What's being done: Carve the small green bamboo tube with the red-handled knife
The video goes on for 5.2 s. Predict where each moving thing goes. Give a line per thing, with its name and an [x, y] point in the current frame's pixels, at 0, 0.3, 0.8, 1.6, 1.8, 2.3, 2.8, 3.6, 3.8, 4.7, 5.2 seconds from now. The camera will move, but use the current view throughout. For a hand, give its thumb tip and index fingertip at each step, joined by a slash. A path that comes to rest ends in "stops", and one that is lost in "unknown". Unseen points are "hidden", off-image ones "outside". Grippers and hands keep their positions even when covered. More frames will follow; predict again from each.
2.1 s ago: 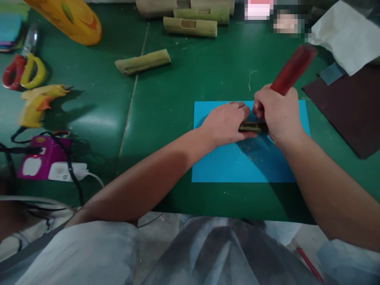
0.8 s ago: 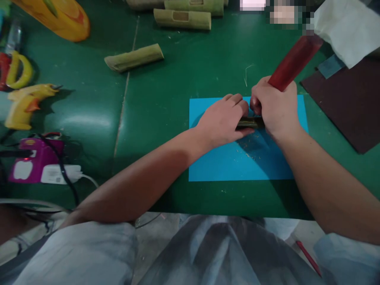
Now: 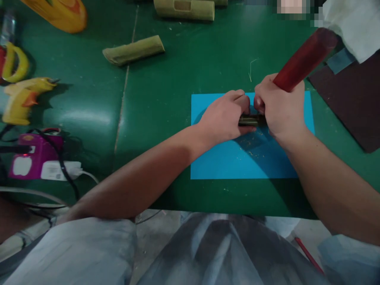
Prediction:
red-handled carving knife: [295, 70] [307, 63] [304, 69] [303, 66] [297, 68] [303, 67] [302, 68] [302, 68] [300, 71] [296, 76] [309, 64]
right hand: [247, 83]/[269, 98] [255, 88]/[272, 102] [254, 89]/[268, 101] [251, 85]/[267, 100] [250, 86]/[265, 99] [250, 77]/[269, 99] [250, 84]/[268, 98] [257, 93]/[267, 101] [253, 93]/[267, 101] [248, 86]/[264, 100] [257, 81]/[270, 101]

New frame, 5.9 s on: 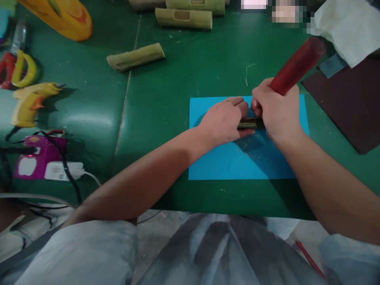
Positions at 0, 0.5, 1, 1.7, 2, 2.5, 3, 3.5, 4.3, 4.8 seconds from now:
red-handled carving knife: [290, 74] [295, 69] [290, 73] [287, 74] [300, 71] [296, 75] [291, 75] [297, 76] [307, 71] [314, 81]
right hand: [242, 88]/[263, 101] [252, 90]/[265, 103] [248, 92]/[261, 103] [251, 92]/[263, 103] [253, 82]/[263, 103] [253, 87]/[262, 104] [246, 84]/[261, 102] [251, 84]/[262, 102] [252, 76]/[267, 101] [259, 75]/[261, 105]

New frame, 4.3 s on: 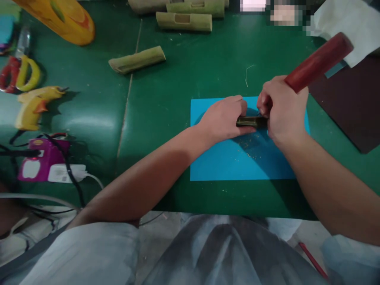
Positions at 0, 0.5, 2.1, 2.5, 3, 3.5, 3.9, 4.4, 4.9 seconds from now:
red-handled carving knife: [306, 72] [314, 82] hidden [212, 94] [239, 115] [328, 77] [318, 84] [306, 89] [300, 93]
small thin green bamboo tube: [252, 122] [252, 126] [243, 121] [246, 124] [258, 122] [252, 123] [253, 124] [252, 127] [251, 127]
right hand: [253, 78]/[267, 102] [260, 77]/[262, 106] [251, 112]/[258, 97] [249, 127]/[248, 114] [239, 119]/[234, 99] [262, 72]/[273, 91] [265, 69]/[264, 91] [255, 83]/[258, 106] [246, 94]/[261, 112]

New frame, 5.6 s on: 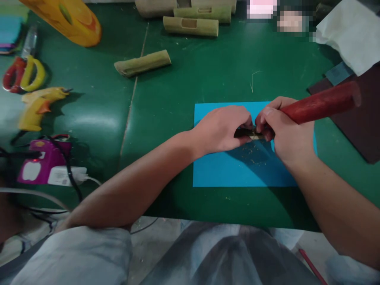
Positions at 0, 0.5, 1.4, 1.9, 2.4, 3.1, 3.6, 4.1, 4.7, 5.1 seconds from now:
red-handled carving knife: [309, 108] [303, 101] [302, 89] [302, 92] [300, 87] [304, 89] [305, 88] [292, 94] [303, 86] [302, 84]
right hand: [252, 106]/[264, 124] [249, 105]/[262, 121] [250, 98]/[263, 113] [251, 100]/[263, 115] [251, 103]/[264, 116] [256, 99]/[264, 113] [258, 98]/[264, 112] [251, 103]/[260, 114] [255, 99]/[265, 111] [255, 99]/[263, 108]

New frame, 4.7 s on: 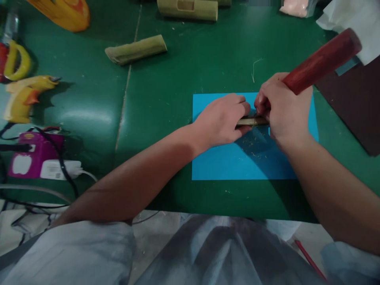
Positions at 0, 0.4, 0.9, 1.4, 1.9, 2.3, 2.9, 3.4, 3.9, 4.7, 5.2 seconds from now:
red-handled carving knife: [309, 71] [307, 70] [309, 68] [314, 73] [312, 73] [311, 73] [302, 75] [308, 76] [303, 79] [306, 76] [311, 75]
right hand: [256, 88]/[267, 101] [256, 89]/[265, 97] [249, 81]/[269, 103] [254, 88]/[266, 103] [256, 88]/[266, 101] [258, 88]/[265, 102] [250, 89]/[267, 104] [256, 86]/[265, 103] [250, 84]/[266, 103] [252, 83]/[266, 101] [259, 86]/[267, 103]

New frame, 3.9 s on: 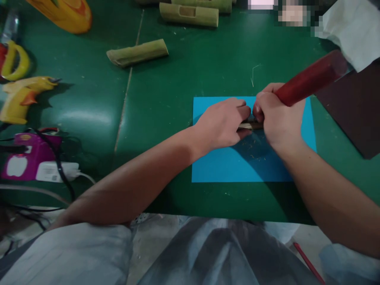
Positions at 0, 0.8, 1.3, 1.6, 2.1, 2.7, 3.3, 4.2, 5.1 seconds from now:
red-handled carving knife: [300, 85] [302, 83] [308, 82] [307, 82] [287, 89] [296, 79] [303, 72] [296, 86] [300, 78]
left hand: [243, 129]/[243, 124] [243, 128]/[243, 124] [243, 127]/[243, 123] [244, 127]/[243, 122] [244, 124]/[242, 121] [242, 126]/[242, 118] [242, 125]/[241, 117] [244, 125]/[244, 120] [243, 125]/[243, 119]
right hand: [250, 89]/[265, 107] [251, 88]/[265, 106] [258, 91]/[266, 108] [256, 89]/[265, 107] [241, 92]/[257, 106] [248, 88]/[262, 102] [245, 81]/[265, 105] [246, 85]/[263, 106] [247, 77]/[265, 99]

